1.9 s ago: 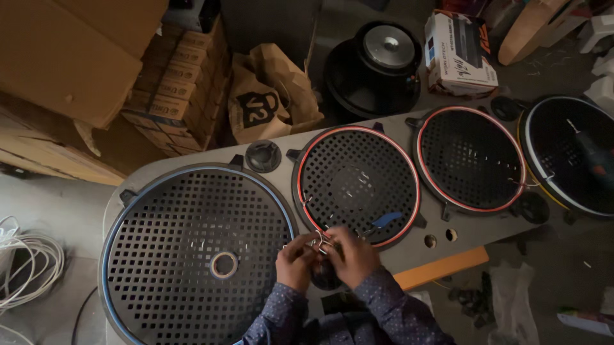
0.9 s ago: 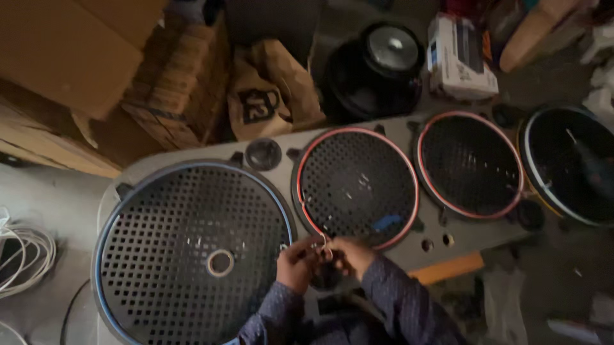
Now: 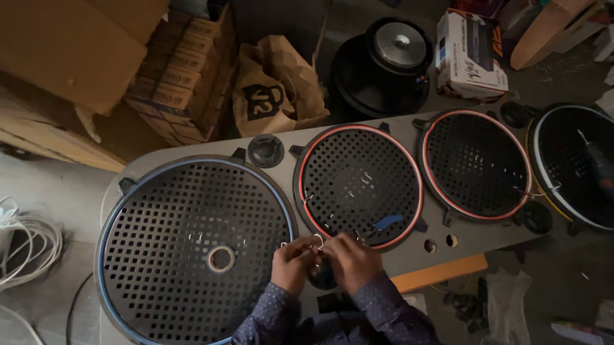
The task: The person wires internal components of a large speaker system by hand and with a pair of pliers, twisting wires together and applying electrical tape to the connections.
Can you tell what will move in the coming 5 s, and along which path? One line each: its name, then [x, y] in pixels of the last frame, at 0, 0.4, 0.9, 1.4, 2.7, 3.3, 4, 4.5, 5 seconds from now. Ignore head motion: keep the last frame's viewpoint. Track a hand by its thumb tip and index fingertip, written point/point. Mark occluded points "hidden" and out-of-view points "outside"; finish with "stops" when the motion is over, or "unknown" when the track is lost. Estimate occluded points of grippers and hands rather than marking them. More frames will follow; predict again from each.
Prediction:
bunch of red and white wires: [318, 244] [313, 253] [319, 257] [314, 255] [306, 262] [310, 266] [310, 264] [310, 265] [312, 269]
left hand: [312, 251]/[320, 241] [308, 272]/[308, 266] [321, 279]/[318, 274] [307, 247]/[308, 238] [287, 256]/[292, 261] [294, 262]/[299, 259] [306, 248]/[309, 245] [301, 250]/[305, 247] [303, 253]/[305, 250]
right hand: [330, 254]/[331, 249] [330, 245]/[325, 247] [333, 243]/[323, 240] [346, 237]/[341, 234] [329, 250]/[315, 267] [322, 257]/[319, 273] [313, 251]/[308, 238] [314, 251]/[318, 246] [310, 251]/[318, 250]

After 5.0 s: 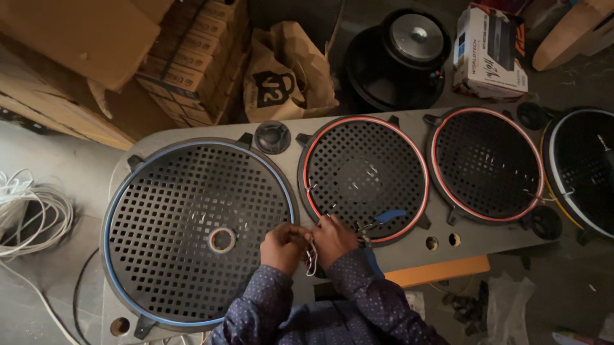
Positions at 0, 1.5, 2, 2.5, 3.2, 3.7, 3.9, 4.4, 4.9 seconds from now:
blue electrical tape roll: [222, 241] [224, 239] [283, 285] outside outside [262, 334] [246, 304] [212, 239] [218, 238]
strip of blue tape: hidden hidden hidden hidden outside outside outside [343, 261] [333, 249]
left hand: [303, 237]/[304, 235] [223, 257]/[213, 237] [265, 300]/[264, 290] outside outside [303, 333]/[296, 315] [295, 260]/[290, 250] [252, 258]/[248, 259] [313, 259]/[310, 253]
right hand: [309, 236]/[317, 236] [354, 238]/[350, 229] [285, 306]/[294, 263] outside outside [299, 336]/[295, 324] outside [347, 257]/[341, 249] [338, 250]/[343, 243]

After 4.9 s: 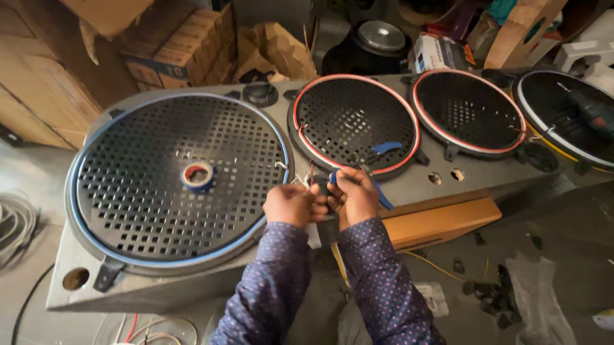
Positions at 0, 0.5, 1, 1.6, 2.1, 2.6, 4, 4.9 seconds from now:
strip of blue tape: [334, 178] [328, 180] [323, 181] [319, 188] [314, 183] [317, 188] [311, 186] [314, 190]
left hand: [312, 187]/[307, 187] [314, 199]/[317, 174] [313, 187]/[319, 173] [315, 188]/[320, 174] [319, 201]/[315, 174] stops
right hand: [340, 175]/[345, 171] [328, 180]/[342, 176] [321, 186]/[333, 179] [324, 187]/[340, 172] [317, 193]/[332, 169] [323, 181]/[327, 182] [320, 184]/[336, 166] [321, 186]/[336, 172]

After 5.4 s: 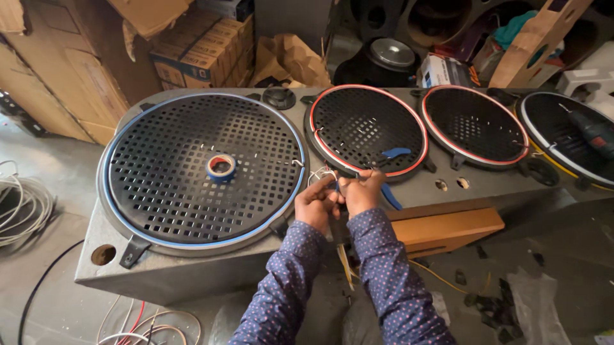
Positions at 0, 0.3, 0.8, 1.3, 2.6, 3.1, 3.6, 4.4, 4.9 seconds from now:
blue electrical tape roll: [221, 167] [221, 167] [221, 167] [221, 167] [269, 200] [343, 302] [354, 311] [323, 279] [278, 226]
strip of blue tape: hidden hidden hidden hidden hidden hidden hidden [375, 302] [370, 272]
left hand: [335, 195]/[334, 176] [337, 196]/[335, 175] [332, 199]/[330, 172] [337, 195]/[331, 172] [263, 218]/[269, 198] [346, 336]/[342, 313] outside/[359, 329] [346, 319]/[340, 305] [345, 340]/[332, 320]
right hand: [341, 180]/[361, 172] [338, 180]/[354, 169] [335, 184]/[350, 165] [330, 183]/[353, 165] [343, 197]/[350, 192] [356, 282]/[360, 263] [393, 307]/[391, 300] [399, 322]/[417, 285] [345, 318]/[336, 310]

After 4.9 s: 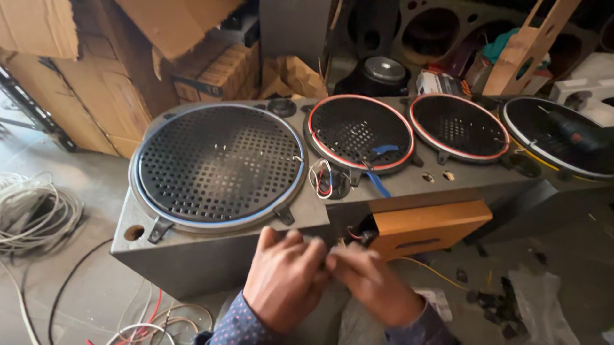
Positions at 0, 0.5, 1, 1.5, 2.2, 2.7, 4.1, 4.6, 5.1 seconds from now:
blue electrical tape roll: [276, 199] [251, 179] [232, 164] [233, 169] stops
bunch of red and white wires: [321, 178] [321, 178] [321, 178] [327, 161] stops
strip of blue tape: [347, 221] [346, 207] [345, 195] [341, 166] [339, 168] [340, 169] [335, 170] [335, 169] [335, 176]
left hand: [329, 275]/[318, 258] [311, 167]/[307, 169] [275, 155]/[270, 153] [321, 168]/[330, 166] [335, 173]/[339, 159] [327, 165]/[340, 161] [337, 186]/[337, 161] [336, 181]/[340, 167] [336, 180]/[339, 162]
right hand: [331, 264]/[326, 263] [306, 199]/[312, 204] [331, 185]/[320, 189] [347, 167]/[351, 160] [338, 167]/[352, 164] [342, 171]/[356, 166] [330, 176]/[346, 159] [338, 163]/[341, 165] [336, 172]/[333, 175]

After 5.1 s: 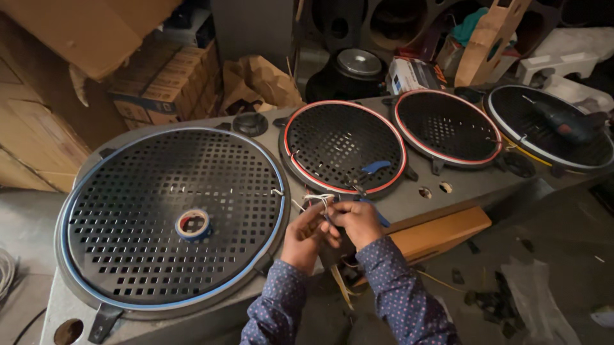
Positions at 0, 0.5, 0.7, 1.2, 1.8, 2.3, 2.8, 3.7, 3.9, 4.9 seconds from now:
left hand: [329, 226]/[331, 201] [330, 227]/[330, 204] [331, 232]/[330, 202] [332, 226]/[331, 206] [327, 225]/[328, 203] [327, 227]/[320, 202] [326, 228]/[322, 204] [334, 231]/[326, 204] [333, 229]/[325, 203] [300, 213]/[298, 199]
right hand: [328, 212]/[324, 215] [331, 214]/[348, 198] [321, 225]/[333, 202] [332, 210]/[333, 209] [331, 208]/[327, 215] [328, 217]/[338, 195] [322, 223]/[339, 199] [332, 208]/[344, 200] [331, 206]/[349, 198] [314, 214]/[323, 214]

